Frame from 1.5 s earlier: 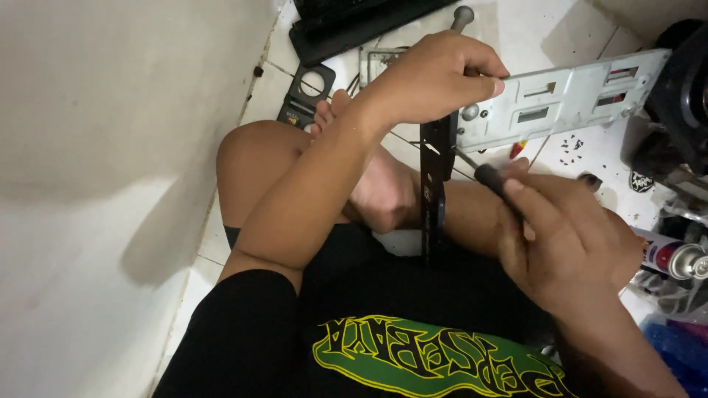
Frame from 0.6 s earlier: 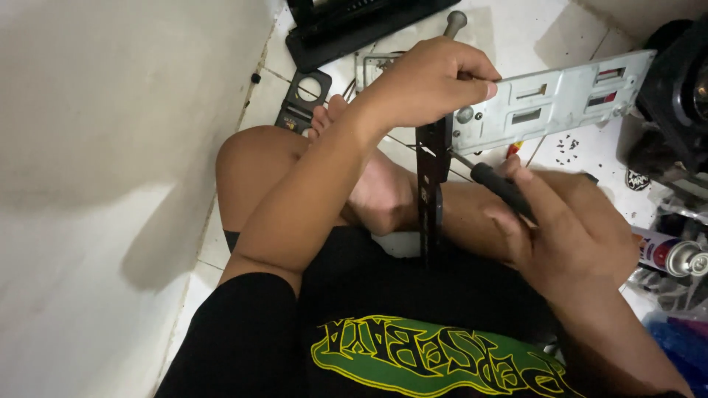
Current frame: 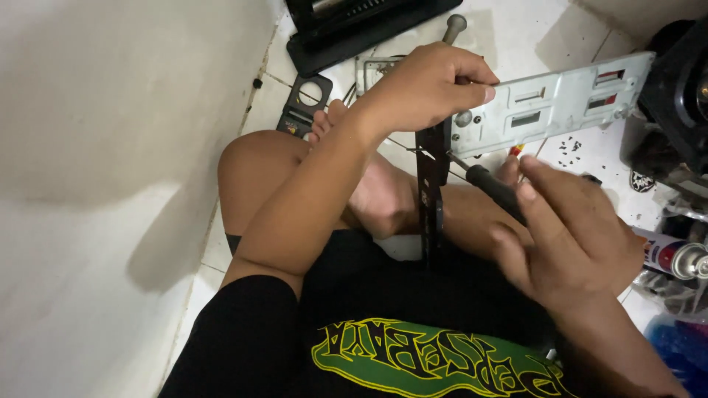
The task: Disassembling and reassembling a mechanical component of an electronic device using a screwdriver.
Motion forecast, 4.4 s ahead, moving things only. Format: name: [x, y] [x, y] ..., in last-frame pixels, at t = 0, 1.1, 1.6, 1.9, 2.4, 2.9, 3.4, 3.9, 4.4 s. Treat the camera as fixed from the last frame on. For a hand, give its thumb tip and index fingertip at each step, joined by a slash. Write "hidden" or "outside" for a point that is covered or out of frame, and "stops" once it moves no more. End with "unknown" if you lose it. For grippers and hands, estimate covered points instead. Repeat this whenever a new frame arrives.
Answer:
silver metal bracket with attached black side panel: [551, 104] [551, 112] [557, 97] [570, 108] [597, 105] [639, 45] [644, 11] outside [550, 49]
black-handled screwdriver: [489, 186] [478, 187] [595, 240] [603, 206] [534, 181] [570, 142] [570, 113] [664, 91] [611, 61]
left hand: [484, 95]/[488, 93] [480, 96]/[484, 95] [477, 99]/[488, 88] [483, 118]/[495, 99] [494, 131]/[513, 104] [561, 109]/[577, 18] [586, 218]/[631, 145] [457, 279]/[480, 267] [446, 110]/[469, 47]
right hand: [498, 213]/[522, 179] [485, 209]/[506, 200] [635, 232]/[624, 230] [648, 162]/[684, 127] [582, 146]/[564, 108] [637, 90]/[649, 45] [640, 52]/[671, 22] outside [564, 98]/outside

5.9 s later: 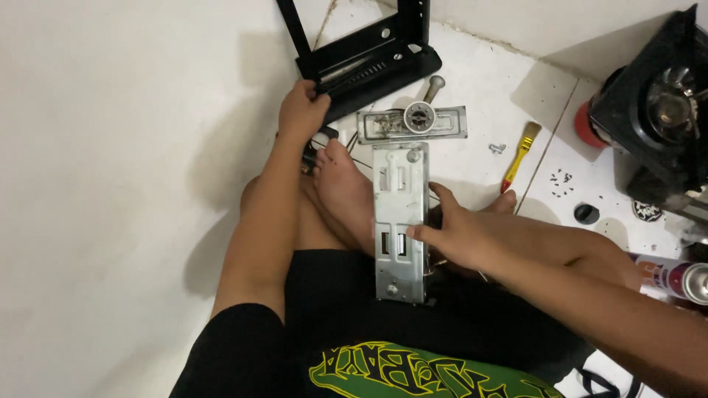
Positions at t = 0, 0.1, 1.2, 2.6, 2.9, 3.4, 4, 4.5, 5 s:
silver metal bracket with attached black side panel: [400, 216] [407, 215] [407, 214] [429, 213] [433, 225] [436, 230] [445, 207] [453, 196] [468, 196]
black-handled screwdriver: [435, 219] [440, 218] [441, 217] [472, 218] [479, 210] hidden hidden hidden hidden
long black side panel with sticker patch: [376, 87] [376, 87] [387, 83] hidden hidden [394, 80] [360, 88] [343, 115] [393, 166]
left hand: [328, 98]/[313, 86] [338, 125]/[317, 101] [334, 129]/[334, 124] [308, 85]/[317, 79] [301, 98]/[307, 95] [289, 105]/[299, 102] [297, 146]/[283, 125] [305, 167]/[279, 121] [318, 187]/[326, 160]
right hand: [407, 228]/[433, 188] [414, 227]/[438, 190] [415, 229]/[441, 190] [445, 239]/[471, 175] [457, 260]/[467, 171] [464, 233]/[465, 192] [461, 204]/[489, 149] [496, 204]/[490, 142] [513, 211]/[514, 144]

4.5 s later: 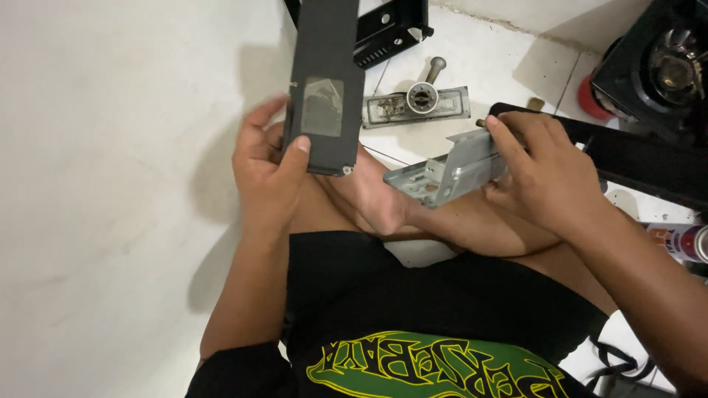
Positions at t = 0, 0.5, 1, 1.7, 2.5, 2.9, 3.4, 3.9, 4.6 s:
silver metal bracket with attached black side panel: [454, 175] [469, 175] [488, 171] [501, 160] [509, 157] [499, 157] [509, 151] [476, 157] [500, 103]
long black side panel with sticker patch: [327, 50] [378, 116] [372, 55] [362, 160] [342, 205] [346, 205] [329, 190] [244, 130] [156, 188]
left hand: [304, 148]/[276, 103] [317, 167]/[323, 138] [345, 31]/outside [396, 71]/[429, 36] [385, 135]/[398, 115] [363, 129]/[391, 112] [315, 126]/[345, 93] [187, 126]/[103, 4] [56, 267]/outside
right hand: [498, 181]/[489, 117] [515, 188]/[513, 118] [539, 191]/[544, 117] [540, 201]/[545, 113] [518, 180]/[512, 116] [518, 175]/[512, 118] [532, 162]/[526, 120] [503, 148]/[521, 122] [547, 85]/[579, 20]

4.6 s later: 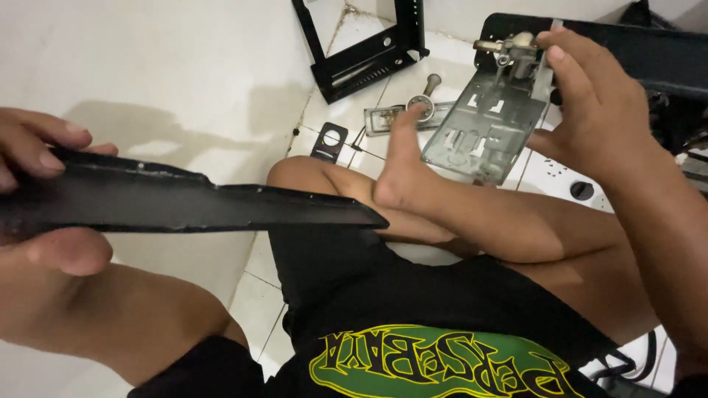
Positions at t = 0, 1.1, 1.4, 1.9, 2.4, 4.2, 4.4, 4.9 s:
silver metal bracket with attached black side panel: [487, 124] [394, 203] [387, 183] [389, 189] [382, 221] [395, 252] [396, 253] [403, 227]
long black side panel with sticker patch: [177, 201] [161, 264] [162, 308] [319, 256] [472, 158] [520, 207] [522, 206] [503, 181]
left hand: [90, 269]/[13, 157] [0, 331]/[1, 272] [41, 370]/[4, 316] [108, 235]/[132, 218] [284, 186]/[306, 174] [330, 199]/[355, 193] [332, 200]/[357, 195] [400, 250]/[388, 220]
right hand: [530, 108]/[547, 52] [431, 209]/[398, 147] [415, 206]/[385, 134] [419, 206]/[388, 151] [434, 196]/[402, 172] [538, 257]/[526, 239] [485, 259]/[460, 187] [460, 210]/[443, 145]

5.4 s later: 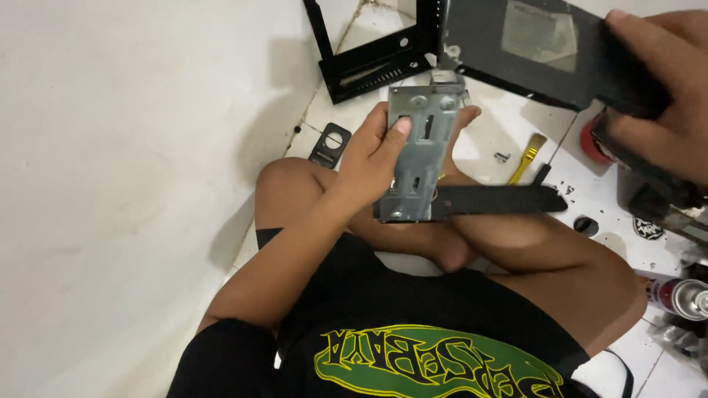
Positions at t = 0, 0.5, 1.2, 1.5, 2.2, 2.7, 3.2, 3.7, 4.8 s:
silver metal bracket with attached black side panel: [420, 155] [419, 180] [405, 184] [402, 177] [400, 171] stops
long black side panel with sticker patch: [625, 75] [567, 106] [508, 92] [507, 85] [498, 81] [496, 78] [499, 78] [498, 79] [487, 81]
left hand: [403, 128]/[411, 117] [407, 149]/[412, 129] [390, 140]/[397, 126] [391, 128]/[401, 117] [392, 112]/[405, 128] [392, 111]/[403, 132] [391, 109]/[402, 129] [388, 111]/[402, 125] [385, 108]/[399, 125]
right hand: [625, 123]/[625, 17] [584, 138]/[535, 66] [535, 110]/[467, 71] [545, 117]/[476, 61] [533, 95]/[472, 59] [526, 83]/[473, 54] [532, 88]/[474, 52] [531, 89]/[472, 52] [496, 99]/[473, 49]

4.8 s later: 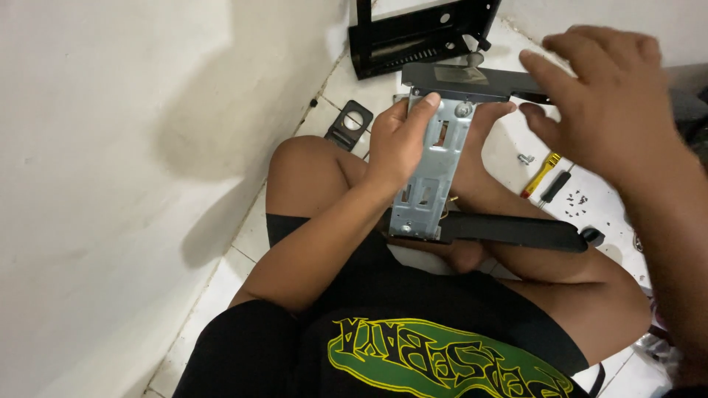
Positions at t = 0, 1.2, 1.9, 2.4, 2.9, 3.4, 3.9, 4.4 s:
long black side panel with sticker patch: [537, 87] [557, 91] [554, 89] stops
left hand: [429, 101]/[437, 121] [439, 102]/[442, 123] [443, 104]/[442, 127] [442, 101]/[445, 116] [445, 100]/[443, 124] stops
right hand: [541, 107]/[530, 52] [498, 90]/[477, 76] stops

